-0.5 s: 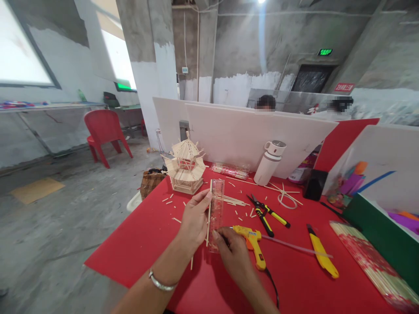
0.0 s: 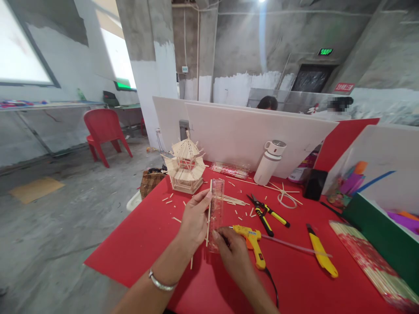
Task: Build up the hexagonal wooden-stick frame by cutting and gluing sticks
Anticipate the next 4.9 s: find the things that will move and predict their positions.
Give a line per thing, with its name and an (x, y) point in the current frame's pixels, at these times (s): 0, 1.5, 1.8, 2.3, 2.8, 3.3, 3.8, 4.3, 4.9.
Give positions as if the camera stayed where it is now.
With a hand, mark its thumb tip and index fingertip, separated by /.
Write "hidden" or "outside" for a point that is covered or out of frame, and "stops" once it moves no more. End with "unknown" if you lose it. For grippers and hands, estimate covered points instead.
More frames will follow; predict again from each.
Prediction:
clear plastic ruler: (217, 215) (217, 216) (217, 216) (218, 217) (218, 217) (218, 217) (218, 217) (222, 214) (232, 203)
right hand: (216, 233)/(217, 246) (216, 234)/(219, 249) (217, 234)/(218, 248) (217, 234)/(219, 248) (217, 235)/(219, 248) (217, 235)/(219, 249) (218, 235)/(218, 248) (222, 229)/(222, 241) (256, 217)/(268, 210)

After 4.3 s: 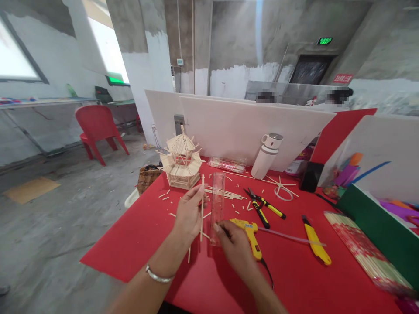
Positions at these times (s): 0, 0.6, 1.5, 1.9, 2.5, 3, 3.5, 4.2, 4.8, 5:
clear plastic ruler: (217, 208) (230, 196) stops
long wooden stick: (202, 208) (202, 206) (163, 215) (157, 223) (152, 230) (153, 232) (159, 236) (165, 240) (166, 233) (164, 234)
yellow and black snips: (261, 204) (260, 203) (192, 247) (180, 244) (185, 238) (186, 240) (193, 244) (197, 248) (201, 251) (203, 253)
left hand: (207, 187)/(204, 186) (211, 191)/(208, 192) (172, 211)/(174, 212) (167, 217)/(168, 225) (169, 218)/(168, 231) (172, 222)/(175, 230) (178, 226)/(180, 236) (183, 231)/(176, 247) (184, 225)/(178, 240) (184, 224)/(180, 237)
right hand: (218, 223)/(218, 235) (252, 210)/(264, 203) (202, 279)/(193, 258) (192, 274)/(191, 228) (196, 276)/(196, 226) (194, 267)/(193, 230) (201, 277)/(197, 238) unknown

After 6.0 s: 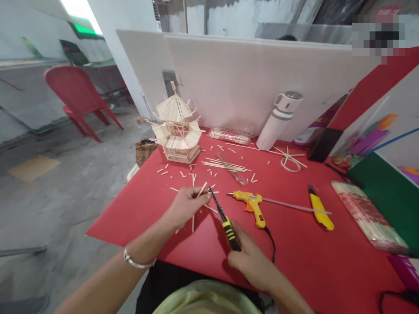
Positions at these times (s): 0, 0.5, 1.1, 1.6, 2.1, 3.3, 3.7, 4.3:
long wooden stick: (192, 207) (190, 211) (204, 251) (198, 254) (199, 253) (204, 247) (203, 247) (200, 233)
yellow and black snips: (227, 224) (243, 232) (256, 241) stops
short wooden stick piece: hidden hidden (223, 221) (216, 224) (214, 222) (216, 220) (216, 220) hidden
left hand: (213, 194)/(210, 203) (211, 194)/(205, 201) (232, 233)/(224, 239) (213, 231)/(215, 243) (212, 229)/(212, 243) (215, 227)/(216, 235) (215, 227)/(216, 239) (209, 222)/(209, 236)
right hand: (235, 260)/(223, 235) (251, 254)/(251, 225) (223, 226)/(220, 226) (215, 226)/(214, 230) (213, 224)/(212, 232) (217, 219)/(216, 223) (217, 218)/(216, 223) (221, 223)/(221, 229)

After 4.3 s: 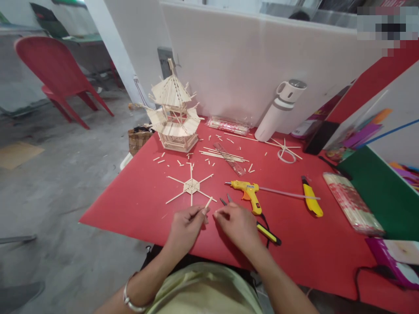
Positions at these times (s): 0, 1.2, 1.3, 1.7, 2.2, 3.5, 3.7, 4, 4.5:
long wooden stick: (198, 220) (171, 183) (168, 179) (170, 179) (170, 181) (176, 180) (174, 181) (174, 181) (149, 170)
yellow and black snips: (255, 226) (211, 203) (205, 201) (203, 195) (201, 194) (213, 196) (213, 206) (220, 223) (224, 226)
left hand: (207, 209)/(207, 222) (184, 175)/(179, 188) (180, 173)/(175, 189) (183, 178)/(177, 193) (184, 180)/(183, 185) (188, 175)/(185, 184) (185, 175)/(184, 182) (185, 175)/(184, 180) (163, 154)/(160, 156)
right hand: (218, 210)/(218, 215) (222, 245)/(201, 206) (220, 233)/(204, 191) (217, 224)/(206, 184) (213, 224)/(202, 185) (227, 222)/(211, 191) (230, 231)/(215, 201) (235, 242)/(227, 215) (212, 180)/(208, 173)

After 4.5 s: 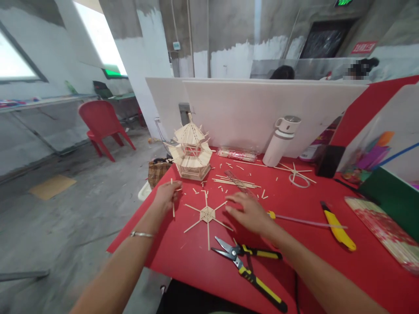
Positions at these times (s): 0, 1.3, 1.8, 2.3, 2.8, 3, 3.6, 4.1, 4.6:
long wooden stick: (173, 198) hidden hidden hidden (178, 188) (177, 188) (176, 202) (185, 214) (187, 223)
yellow and black snips: (245, 261) (245, 261) (245, 261) (245, 261) (245, 261) (245, 261) (245, 261) (245, 258) (251, 267)

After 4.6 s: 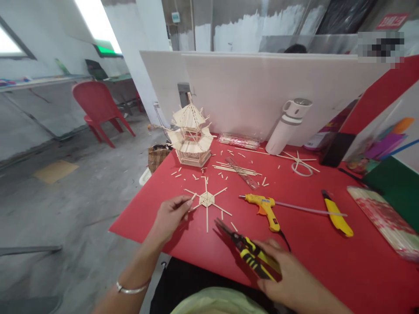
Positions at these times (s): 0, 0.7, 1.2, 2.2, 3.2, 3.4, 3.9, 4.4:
long wooden stick: (185, 207) (206, 223) (206, 222) (213, 225) (213, 226) (214, 226) (214, 225) (211, 221)
yellow and black snips: (247, 249) (265, 241) (268, 239) stops
short wooden stick piece: (234, 227) (234, 227) (233, 225) (221, 210) (220, 210) (221, 210) (221, 209) (225, 213)
left hand: (195, 201)/(193, 206) (213, 219)/(216, 224) (215, 217)/(213, 224) (218, 216)/(219, 226) (219, 216)/(219, 227) (220, 217)/(221, 227) (222, 216)/(223, 230) (217, 215)/(217, 227)
right hand: (263, 278)/(248, 243) (270, 264)/(275, 239) (236, 228)/(239, 227) (220, 210)/(220, 213) (220, 210)/(220, 212) (221, 210)/(221, 212) (222, 209)/(221, 212) (228, 228)/(227, 234)

